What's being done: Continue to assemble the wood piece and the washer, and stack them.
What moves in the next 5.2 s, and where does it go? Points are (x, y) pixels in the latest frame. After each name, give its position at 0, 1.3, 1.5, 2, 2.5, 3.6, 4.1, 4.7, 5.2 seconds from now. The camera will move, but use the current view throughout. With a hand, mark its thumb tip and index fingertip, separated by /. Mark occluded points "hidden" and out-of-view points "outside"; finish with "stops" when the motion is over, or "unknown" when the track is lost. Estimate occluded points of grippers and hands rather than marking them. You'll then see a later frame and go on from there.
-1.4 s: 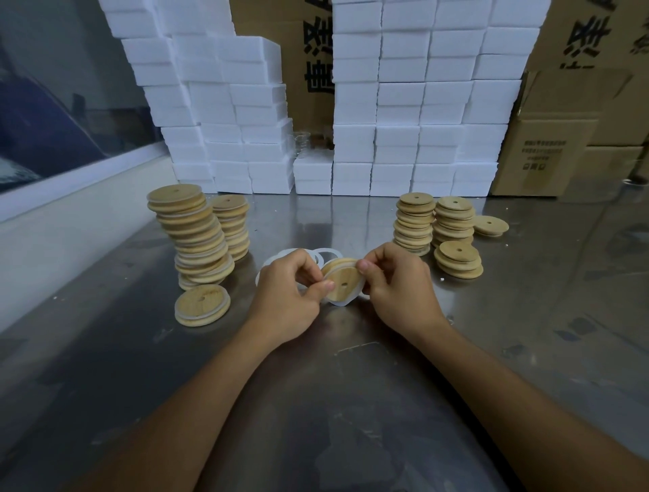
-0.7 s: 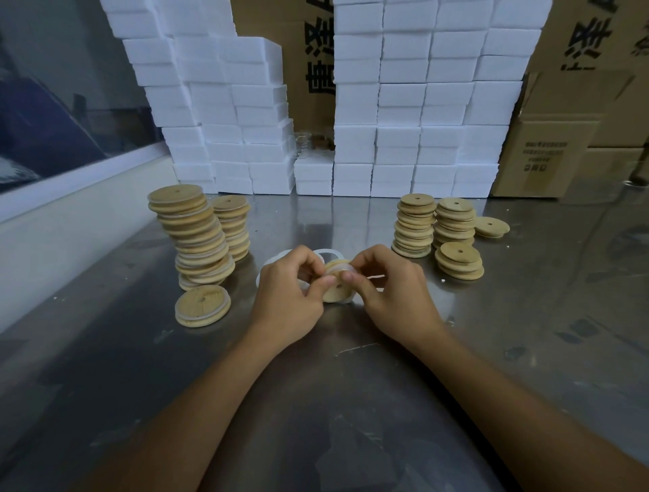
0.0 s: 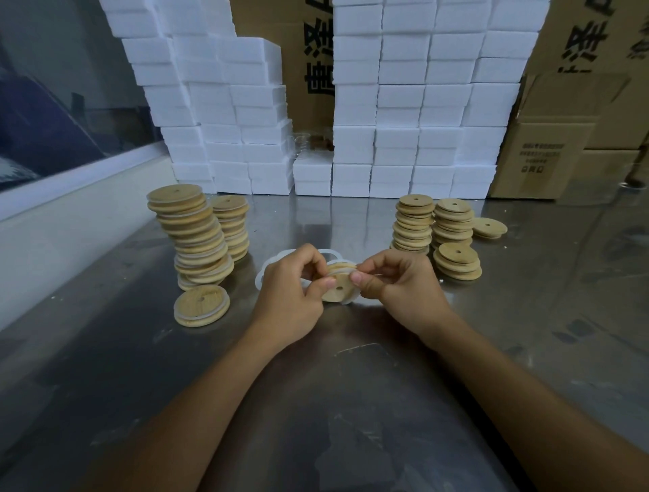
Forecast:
right hand: (352, 277)/(357, 275) (344, 286)/(349, 278) (342, 284)/(347, 280) (346, 286)/(354, 288) (341, 294)/(351, 290) (347, 280)/(351, 279) (350, 282)/(351, 278) (349, 279)/(350, 276) (342, 280)/(351, 276)

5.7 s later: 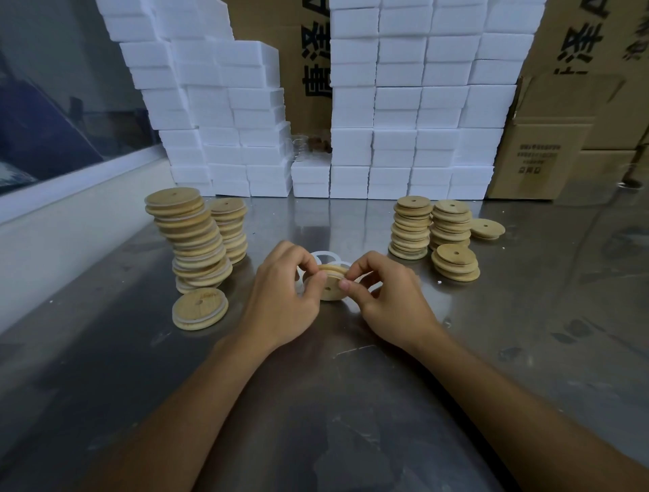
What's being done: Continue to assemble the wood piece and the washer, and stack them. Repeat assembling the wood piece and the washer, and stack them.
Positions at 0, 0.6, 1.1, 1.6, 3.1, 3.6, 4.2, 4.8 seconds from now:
round wooden lid with center hole: (330, 284) (327, 293) (321, 278) (334, 256) (221, 196) stops
white translucent ring washer: (331, 284) (329, 292) (322, 282) (336, 259) hidden hidden hidden hidden
round wooden lid with center hole: (456, 254) (456, 254) (456, 254) (456, 254) (456, 254) (456, 254) (455, 251) (406, 255)
left hand: (322, 274)/(316, 273) (346, 299)/(338, 268) (322, 256)/(326, 262) (294, 246)/(307, 260) (299, 264)/(315, 266) (318, 267)/(322, 279) (301, 280)/(289, 275) (350, 302)/(342, 284)
right hand: (340, 281)/(348, 279) (357, 267)/(358, 269) (338, 271)/(337, 288) (347, 260)/(344, 272) (241, 205)/(244, 207) (314, 224)/(310, 227) (433, 262)/(443, 247) (377, 256)/(398, 239)

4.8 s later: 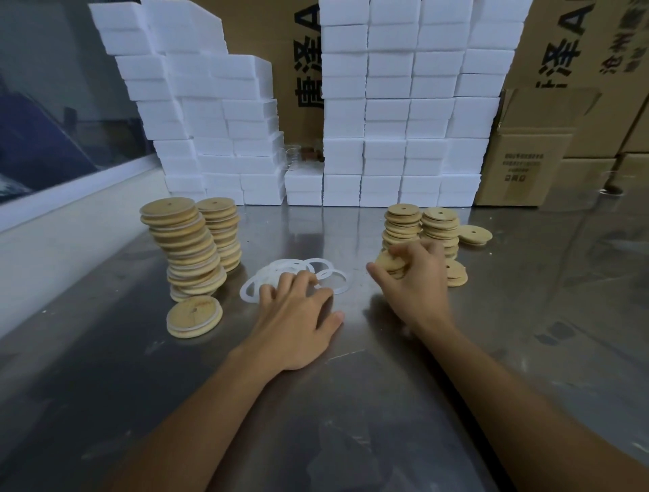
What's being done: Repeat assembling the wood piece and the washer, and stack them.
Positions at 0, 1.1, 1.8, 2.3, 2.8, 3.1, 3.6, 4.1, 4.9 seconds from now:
round wooden lid with center hole: (396, 262) (339, 263) (330, 283) (325, 283) (324, 282) (320, 284) (319, 288) stops
left hand: (342, 307)/(335, 290) (328, 279)/(322, 275) (315, 274)/(313, 268) (314, 281)/(312, 278) (306, 271)/(306, 276) (301, 271)/(302, 276) (299, 274)/(298, 279) (299, 278)/(298, 283) (306, 269)/(307, 276)
right hand: (368, 263)/(388, 246) (354, 268)/(331, 267) (338, 263)/(327, 277) (334, 261)/(334, 283) (340, 264)/(341, 272) (342, 267)/(342, 273) (341, 275)/(343, 281) (339, 275)/(340, 280) (330, 275)/(332, 275)

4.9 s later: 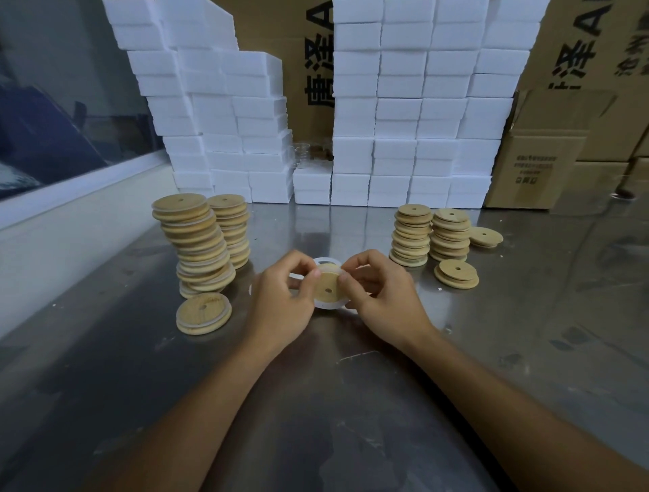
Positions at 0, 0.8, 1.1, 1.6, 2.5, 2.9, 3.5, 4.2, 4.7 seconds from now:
left hand: (317, 268)/(319, 275) (308, 276)/(305, 283) (307, 278)/(305, 287) (315, 285)/(307, 283) (312, 283)/(311, 283) (311, 285)/(309, 285) (322, 292)/(317, 291) (316, 284)/(315, 283) (317, 283)/(316, 281)
right hand: (342, 274)/(344, 275) (344, 279)/(349, 282) (347, 280)/(351, 285) (345, 284)/(348, 283) (343, 289)/(345, 287) (340, 288)/(345, 287) (333, 293)/(340, 289) (332, 294)/(338, 289) (341, 296)/(343, 294)

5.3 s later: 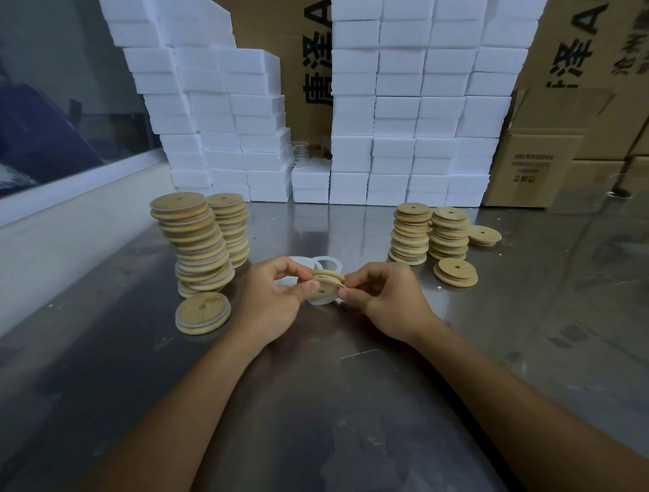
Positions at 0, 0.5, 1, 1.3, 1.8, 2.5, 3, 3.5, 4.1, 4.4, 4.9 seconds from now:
white translucent ring washer: (323, 288) (323, 288) (326, 288) (327, 285) (333, 290) (336, 285) (334, 287) (335, 286) (333, 287) (335, 288) (329, 290)
left hand: (316, 281)/(315, 275) (314, 279)/(312, 274) (315, 280)/(308, 280) (315, 279)/(309, 278) (316, 281)/(313, 280) (325, 280)/(320, 281) (319, 279)/(318, 279) (326, 278)/(323, 279) (319, 275)/(317, 279) (319, 275)/(320, 278) (329, 272)/(328, 275)
right hand: (341, 293)/(343, 289) (338, 293)/(342, 287) (350, 289)/(347, 285) (347, 285)/(347, 283) (352, 296)/(352, 294) (352, 272)/(348, 272) (351, 278)/(346, 276) (346, 273)/(349, 276) (344, 274)/(348, 277) (351, 274)/(354, 279) (343, 274)/(343, 276)

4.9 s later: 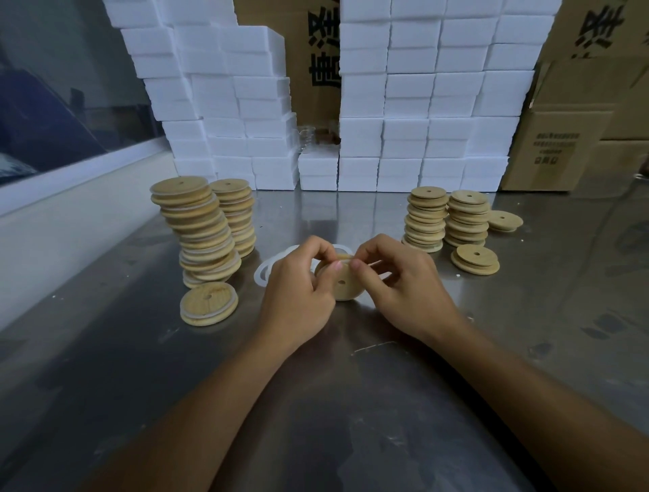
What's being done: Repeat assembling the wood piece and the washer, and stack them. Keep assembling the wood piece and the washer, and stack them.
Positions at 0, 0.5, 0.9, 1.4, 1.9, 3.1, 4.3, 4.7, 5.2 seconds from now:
round wooden lid with center hole: (342, 279) (342, 280) (341, 279) (340, 278) (348, 277) (348, 260) (209, 288) (197, 301) (197, 301)
white translucent ring washer: (342, 278) (342, 279) (341, 278) (340, 278) (348, 276) (347, 260) (209, 291) (197, 304) (197, 304)
left hand: (341, 260)/(340, 262) (334, 257)/(333, 264) (335, 258)/(333, 265) (329, 256)/(328, 264) (339, 265)/(338, 267) (311, 265)/(321, 274) unknown
right hand: (356, 262)/(356, 264) (355, 263)/(358, 267) (350, 265)/(360, 267) (346, 273)/(363, 277) (364, 265)/(362, 266) (356, 259)/(362, 244) (216, 267)/(232, 275) (309, 230)/(317, 240) (442, 261)/(462, 254)

